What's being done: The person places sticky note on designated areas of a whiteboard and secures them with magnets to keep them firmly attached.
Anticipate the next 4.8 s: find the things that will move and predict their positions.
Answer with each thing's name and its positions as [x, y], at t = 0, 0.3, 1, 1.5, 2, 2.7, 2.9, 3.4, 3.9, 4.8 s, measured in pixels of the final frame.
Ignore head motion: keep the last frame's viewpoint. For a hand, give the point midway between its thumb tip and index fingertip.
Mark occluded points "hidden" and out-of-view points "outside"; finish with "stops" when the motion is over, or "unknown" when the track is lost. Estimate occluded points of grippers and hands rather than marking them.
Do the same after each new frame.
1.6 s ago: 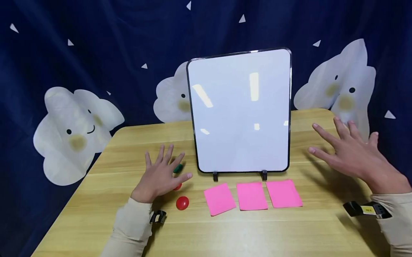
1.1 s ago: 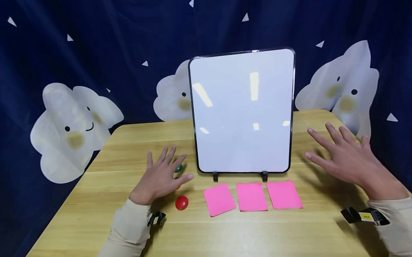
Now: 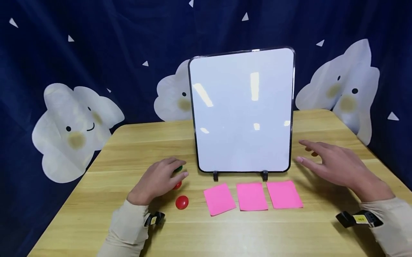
pink sticky note: [285, 195] [285, 195] [285, 195] [285, 195] [285, 195] [285, 193] [285, 192] [287, 190] [291, 190] [283, 182]
red round magnet: [182, 202] [182, 202] [182, 202] [182, 202] [182, 202] [183, 202] [184, 202] [188, 196] [191, 192] [191, 192]
left hand: [185, 169] [185, 170] [185, 177] [187, 187] [188, 196] [186, 202] [186, 202] [189, 198] [193, 195] [192, 195]
right hand: [300, 151] [298, 159] [286, 179] [283, 186] [283, 190] [288, 188] [289, 187] [291, 185] [294, 181] [289, 175]

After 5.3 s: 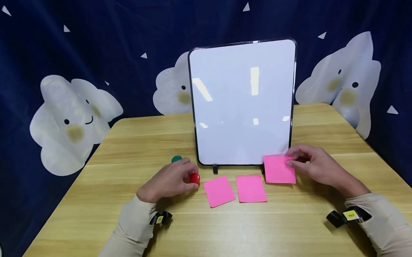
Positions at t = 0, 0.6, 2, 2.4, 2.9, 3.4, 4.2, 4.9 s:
pink sticky note: [280, 169] [278, 163] [280, 146] [281, 143] [279, 132] [276, 122] [277, 116] [278, 111]
red round magnet: [194, 178] [194, 170] [192, 160] [192, 160] [196, 156] [204, 159] [205, 146] [211, 142]
left hand: [196, 184] [195, 174] [193, 161] [193, 161] [197, 158] [206, 160] [208, 148] [213, 144]
right hand: [286, 161] [286, 158] [288, 141] [288, 135] [287, 124] [284, 114] [286, 107] [290, 103]

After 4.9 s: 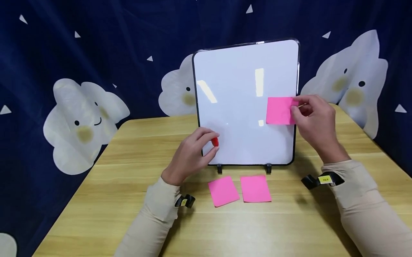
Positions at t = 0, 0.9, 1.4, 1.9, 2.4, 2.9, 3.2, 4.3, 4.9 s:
red round magnet: [215, 141] [227, 136] [236, 129] [245, 120] [253, 114] [268, 106] [272, 102] [282, 97] [284, 98]
left hand: [217, 143] [230, 136] [240, 130] [247, 121] [256, 115] [271, 107] [272, 107] [280, 101] [283, 100]

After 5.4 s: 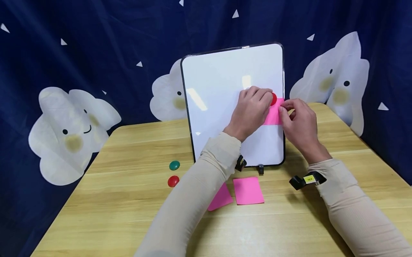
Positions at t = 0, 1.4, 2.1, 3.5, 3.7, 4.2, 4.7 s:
left hand: [271, 101] [233, 135] [223, 158] [197, 166] [190, 164] [175, 164] [173, 165]
right hand: [281, 106] [278, 111] [266, 129] [244, 173] [245, 176] [247, 182] [249, 184]

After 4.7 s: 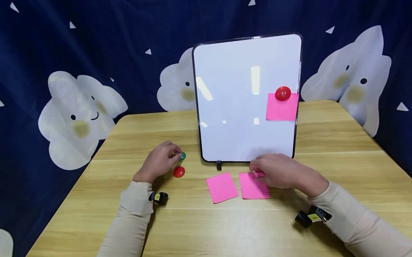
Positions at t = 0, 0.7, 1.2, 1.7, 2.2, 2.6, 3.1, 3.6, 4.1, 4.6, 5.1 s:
pink sticky note: [254, 186] [254, 186] [255, 185] [255, 188] [255, 186] [257, 183] [257, 181] [254, 173] [251, 163] [252, 155] [253, 150]
right hand: [256, 179] [259, 181] [258, 180] [266, 177] [258, 176] [257, 173] [256, 171] [256, 164] [255, 158] [257, 151] [259, 147]

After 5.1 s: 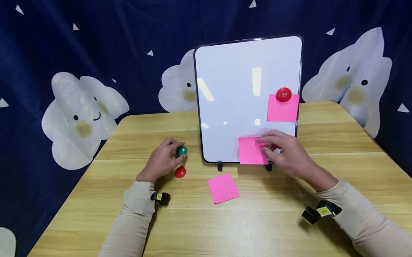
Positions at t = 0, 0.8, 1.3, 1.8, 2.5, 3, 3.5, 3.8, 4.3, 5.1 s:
pink sticky note: [254, 151] [255, 144] [252, 134] [253, 126] [256, 116] [256, 113] [256, 113] [256, 112] stops
green round magnet: [182, 151] [182, 147] [181, 146] [181, 144] [185, 143] [190, 145] [193, 146] [194, 146] [196, 146] [205, 138]
left hand: [183, 151] [183, 148] [183, 147] [183, 146] [186, 145] [191, 146] [195, 147] [196, 147] [197, 147] [208, 139]
right hand: [260, 147] [260, 140] [260, 129] [260, 120] [264, 109] stops

